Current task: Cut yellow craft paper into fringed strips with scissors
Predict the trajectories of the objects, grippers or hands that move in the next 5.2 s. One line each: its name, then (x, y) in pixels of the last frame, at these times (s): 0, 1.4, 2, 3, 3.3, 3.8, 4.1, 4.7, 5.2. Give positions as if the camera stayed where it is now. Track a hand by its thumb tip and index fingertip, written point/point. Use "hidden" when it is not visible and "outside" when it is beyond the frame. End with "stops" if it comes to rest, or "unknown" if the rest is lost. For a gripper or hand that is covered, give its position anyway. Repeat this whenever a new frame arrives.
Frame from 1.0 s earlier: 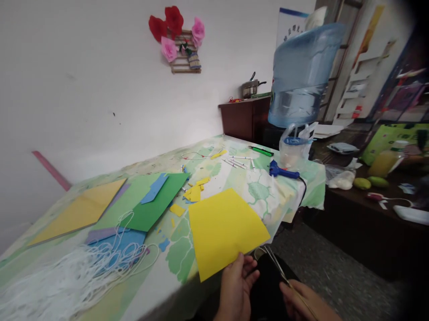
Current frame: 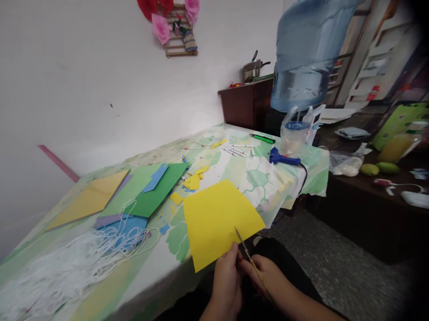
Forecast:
large yellow paper sheet: (219, 221) (197, 233) (189, 234) (182, 242) (183, 240) (183, 238) (181, 238) (181, 241) (182, 245)
gold-handled scissors: (249, 258) hidden (220, 283) (205, 301) (205, 304) (206, 299) (207, 300) (210, 302) (201, 298)
left hand: (236, 243)/(239, 256) (185, 269)/(192, 267) (189, 268)/(196, 269) (174, 282)/(180, 276) (175, 282)/(178, 276) (177, 279)/(180, 275) (174, 279)/(178, 274) (175, 282)/(180, 278) (179, 287)/(184, 282)

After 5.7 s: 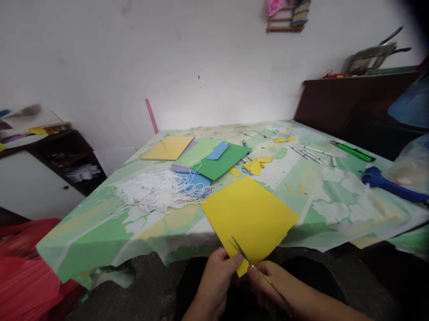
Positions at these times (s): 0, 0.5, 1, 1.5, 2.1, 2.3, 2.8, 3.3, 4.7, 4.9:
large yellow paper sheet: (249, 218) (249, 218) (245, 218) (245, 217) (245, 217) (243, 218) (240, 219) (306, 181) stops
gold-handled scissors: (250, 264) (248, 266) (243, 265) (243, 264) (245, 267) (245, 269) (245, 271) (327, 265) (271, 168) (259, 162)
small yellow paper strip: hidden hidden hidden (229, 256) (230, 258) (230, 258) (229, 261) (209, 279) (251, 172) (246, 168)
left hand: (244, 253)/(246, 254) (238, 253)/(241, 255) (236, 250)/(239, 250) (236, 251)/(240, 249) (237, 253)/(240, 250) (238, 255)/(240, 251) (236, 258)/(239, 254) (216, 270)/(216, 269) (259, 169)/(257, 168) (251, 166)/(248, 166)
right hand: (244, 265)/(249, 290) (240, 271)/(246, 288) (235, 275)/(239, 285) (232, 277)/(240, 285) (234, 281)/(240, 287) (235, 283)/(240, 289) (238, 290)/(237, 290) (304, 271)/(304, 277) (263, 175)/(267, 176) (249, 170)/(252, 170)

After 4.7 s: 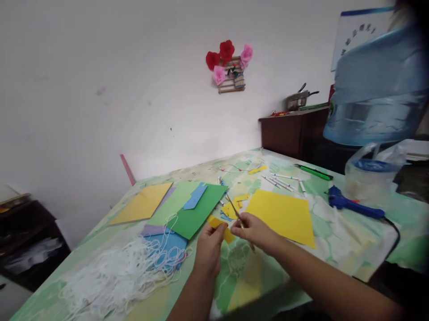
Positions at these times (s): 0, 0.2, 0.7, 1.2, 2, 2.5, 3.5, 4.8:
gold-handled scissors: (239, 218) (230, 210) (232, 208) (234, 208) (238, 202) (232, 205) (226, 216) (221, 223)
small yellow paper strip: (221, 228) (217, 221) (223, 224) (223, 227) (221, 220) (214, 215) (202, 218) (201, 224)
left hand: (227, 223)/(226, 221) (219, 220)/(218, 218) (223, 227)/(222, 228) (223, 220)/(221, 220) (228, 215)/(233, 226) (219, 213)/(218, 217) (211, 212)/(211, 213) (212, 217)/(206, 211)
right hand: (233, 230)/(238, 227) (221, 222)/(225, 220) (223, 216)/(228, 216) (224, 217)/(229, 217) (228, 210)/(232, 211) (225, 215)/(230, 215) (220, 223)/(229, 224) (215, 231)/(222, 232)

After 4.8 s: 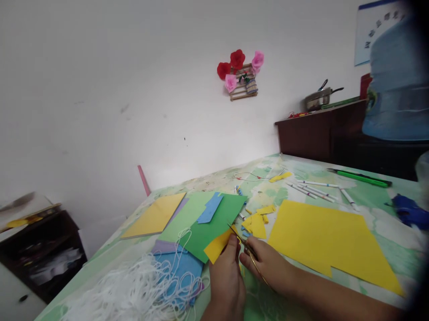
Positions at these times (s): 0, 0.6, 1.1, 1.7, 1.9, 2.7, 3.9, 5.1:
left hand: (233, 235)/(225, 227) (237, 235)/(231, 226) (234, 234)/(229, 227) (234, 233)/(231, 229) (231, 232)/(228, 229) (235, 236)/(233, 234) (235, 235)/(234, 234) (234, 233)/(235, 238)

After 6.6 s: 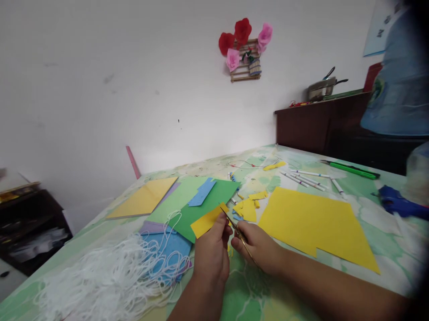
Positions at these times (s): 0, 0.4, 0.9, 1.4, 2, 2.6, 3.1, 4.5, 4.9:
gold-handled scissors: (237, 231) (236, 228) (236, 228) (236, 229) (236, 230) (237, 226) (250, 208) (234, 226) (234, 223)
small yellow paper strip: (208, 221) (209, 220) (209, 221) (208, 220) (207, 221) (202, 221) (224, 223) (206, 216) (213, 219)
right hand: (228, 240)/(237, 241) (230, 241)/(237, 242) (231, 243)/(237, 243) (229, 244)/(235, 241) (240, 239)/(234, 248) (234, 235)/(238, 240) (237, 221)/(242, 219) (229, 239)/(239, 238) (227, 235)/(239, 238)

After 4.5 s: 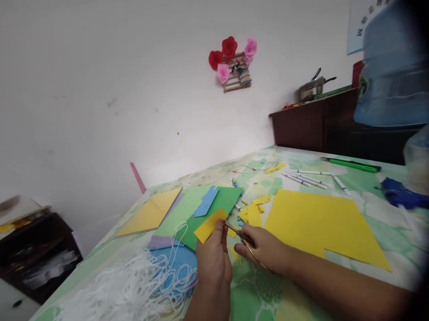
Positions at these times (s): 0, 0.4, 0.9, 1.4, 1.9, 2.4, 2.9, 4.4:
left hand: (221, 220)/(212, 215) (228, 221)/(222, 215) (230, 221)/(222, 214) (227, 221)/(219, 213) (226, 222)/(220, 216) (227, 223)/(219, 215) (229, 222)/(220, 215) (230, 221)/(224, 218)

